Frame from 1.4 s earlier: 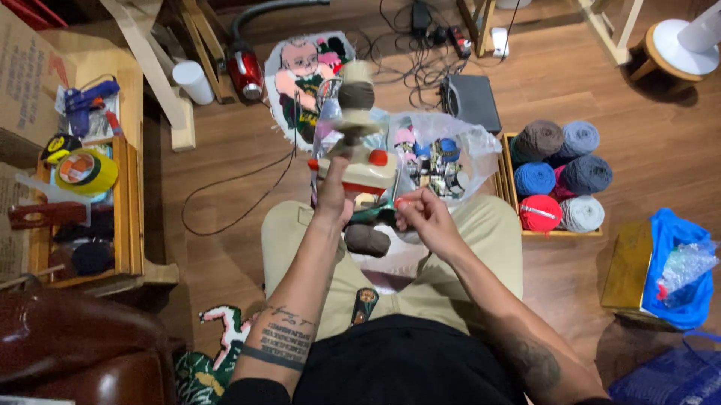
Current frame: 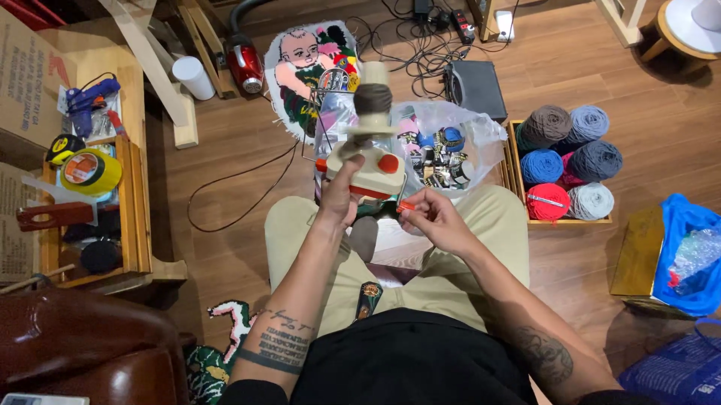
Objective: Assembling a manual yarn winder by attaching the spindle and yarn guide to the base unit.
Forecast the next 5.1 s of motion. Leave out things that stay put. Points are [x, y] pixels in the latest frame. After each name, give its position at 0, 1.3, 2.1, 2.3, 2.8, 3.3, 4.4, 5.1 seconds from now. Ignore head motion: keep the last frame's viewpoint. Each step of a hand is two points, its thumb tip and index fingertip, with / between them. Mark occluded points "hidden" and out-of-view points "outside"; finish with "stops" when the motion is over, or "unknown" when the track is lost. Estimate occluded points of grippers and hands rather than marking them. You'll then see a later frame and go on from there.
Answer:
cream and red yarn winder: [367, 166] [363, 163] [365, 167] [371, 170] [366, 168] [380, 176] [365, 169] [364, 169]
left hand: [361, 157]/[353, 153] [352, 155]/[345, 151] [360, 163]/[353, 159] [366, 165]/[360, 158] [356, 157]/[353, 153] [372, 169]/[365, 160] [356, 165]/[347, 164] [353, 167]/[348, 165]
right hand: [403, 212]/[405, 200] [405, 194]/[404, 190] [410, 194]/[408, 189] [425, 159]/[426, 155] [410, 183]/[410, 178] [447, 170]/[446, 161] [410, 211]/[408, 198] [408, 179]/[410, 167]

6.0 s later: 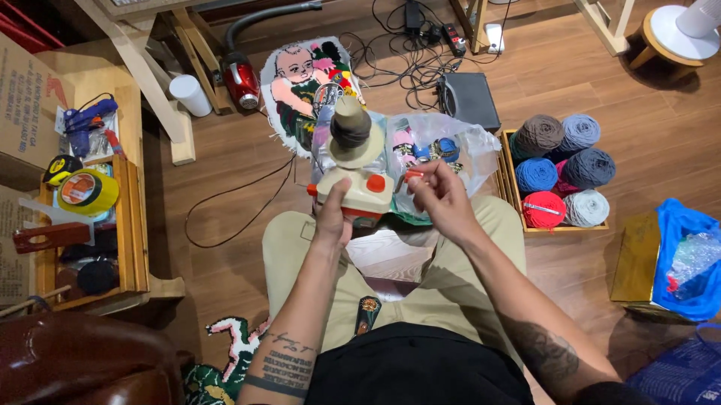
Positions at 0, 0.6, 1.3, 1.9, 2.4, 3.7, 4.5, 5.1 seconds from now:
cream and red yarn winder: [356, 183] [369, 185] [360, 188] [371, 186] [364, 173] [354, 170] [364, 174] [354, 172]
left hand: [348, 174]/[343, 169] [366, 179]/[360, 172] [356, 187]/[346, 182] [365, 185]/[356, 175] [361, 168]/[351, 161] [347, 165]/[336, 161] [360, 172]/[350, 166] [346, 172]/[338, 166]
right hand: [411, 181]/[411, 168] [427, 163]/[427, 153] [410, 185]/[410, 175] [420, 170]/[423, 161] [403, 215]/[405, 203] [401, 210]/[401, 197] [404, 206]/[405, 196] [399, 211]/[398, 201]

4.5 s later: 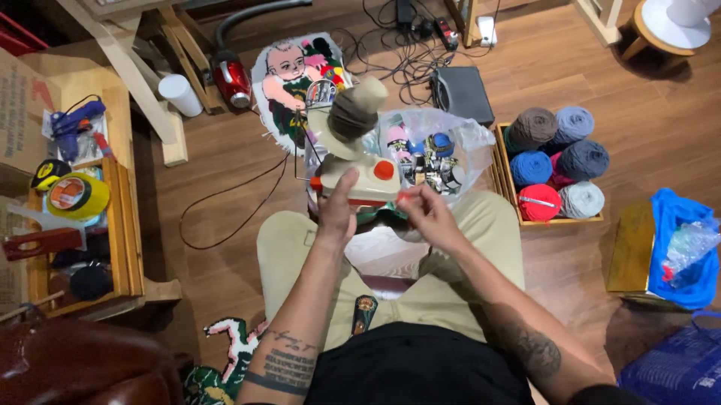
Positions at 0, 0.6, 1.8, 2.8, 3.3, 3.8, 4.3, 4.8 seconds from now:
cream and red yarn winder: [359, 172] [350, 171] [357, 167] [369, 180] [359, 173] [374, 181] [376, 183] [371, 188]
left hand: [356, 170]/[345, 164] [341, 170]/[334, 165] [351, 160]/[340, 158] [365, 176]/[351, 170] [354, 175]/[340, 168] [369, 181]/[355, 174] stops
right hand: [401, 203]/[401, 193] [396, 209]/[395, 199] [398, 211]/[399, 198] [410, 190]/[409, 182] [409, 216]/[407, 203] [427, 163]/[427, 152] [418, 189]/[420, 180] [428, 186]/[427, 173]

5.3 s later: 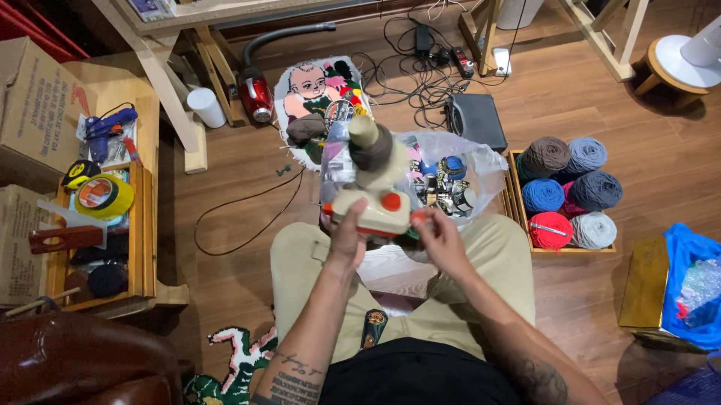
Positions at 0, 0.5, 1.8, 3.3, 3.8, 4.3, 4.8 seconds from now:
left hand: [367, 201]/[357, 192] [366, 193]/[355, 186] [383, 207]/[373, 203] [364, 187]/[352, 184] [381, 196]/[368, 195] [371, 194]/[359, 186] [377, 194]/[365, 188]
right hand: [412, 225]/[412, 213] [417, 213]/[417, 199] [440, 189]/[440, 179] [414, 235]/[412, 222] [437, 192]/[438, 179] [412, 228]/[411, 217] [433, 201]/[436, 189]

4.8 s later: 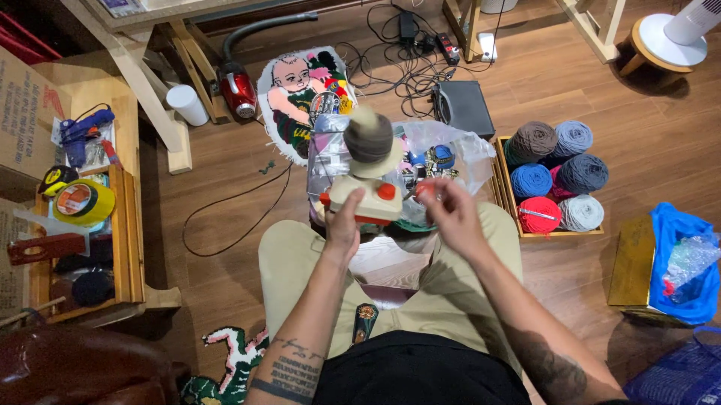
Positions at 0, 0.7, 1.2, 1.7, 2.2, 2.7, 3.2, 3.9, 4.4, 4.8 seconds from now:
cream and red yarn winder: [366, 192] [369, 197] [371, 198] [352, 190] [376, 196] [374, 190] [365, 192] [361, 192] [381, 198] [366, 191]
left hand: [363, 190]/[351, 184] [366, 194]/[353, 191] [372, 198]/[359, 191] [348, 182]/[322, 185] [371, 193]/[358, 183] [370, 183]/[359, 180] [362, 191]/[343, 185] [361, 188]/[344, 185] [383, 198]/[366, 192] [367, 185]/[350, 180]
right hand: [418, 195]/[421, 182] [417, 204]/[417, 194] [424, 180]/[425, 169] [390, 227]/[390, 216] [432, 179]/[431, 169] [415, 200]/[413, 190] [413, 222]/[413, 208] [412, 197]/[411, 184] [432, 182]/[432, 176] [408, 236]/[406, 224]

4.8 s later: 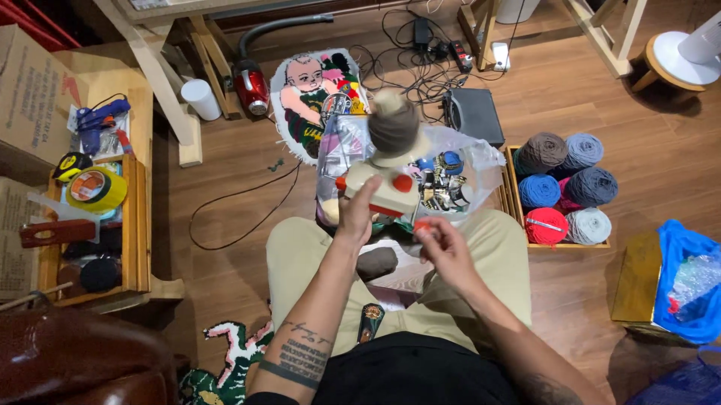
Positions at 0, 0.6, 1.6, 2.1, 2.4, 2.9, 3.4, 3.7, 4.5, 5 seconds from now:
cream and red yarn winder: [382, 183] [379, 182] [380, 184] [382, 177] [385, 182] [380, 179] [393, 185] [400, 188] [390, 189] [376, 188]
left hand: [383, 177]/[365, 172] [375, 176]/[362, 173] [377, 179]/[366, 172] [380, 173]/[360, 169] [384, 181]/[367, 173] [377, 178]/[357, 177] [389, 186]/[372, 177] [400, 180]/[381, 170] [386, 190]/[372, 183] [371, 186]/[358, 182]
right hand: [420, 230]/[419, 218] [414, 227]/[414, 216] [417, 220]/[416, 210] [427, 210]/[427, 197] [419, 221]/[418, 210] [426, 215]/[424, 202] [436, 188]/[438, 176] [458, 179]/[460, 170] [444, 181]/[444, 171] [421, 226]/[421, 214]

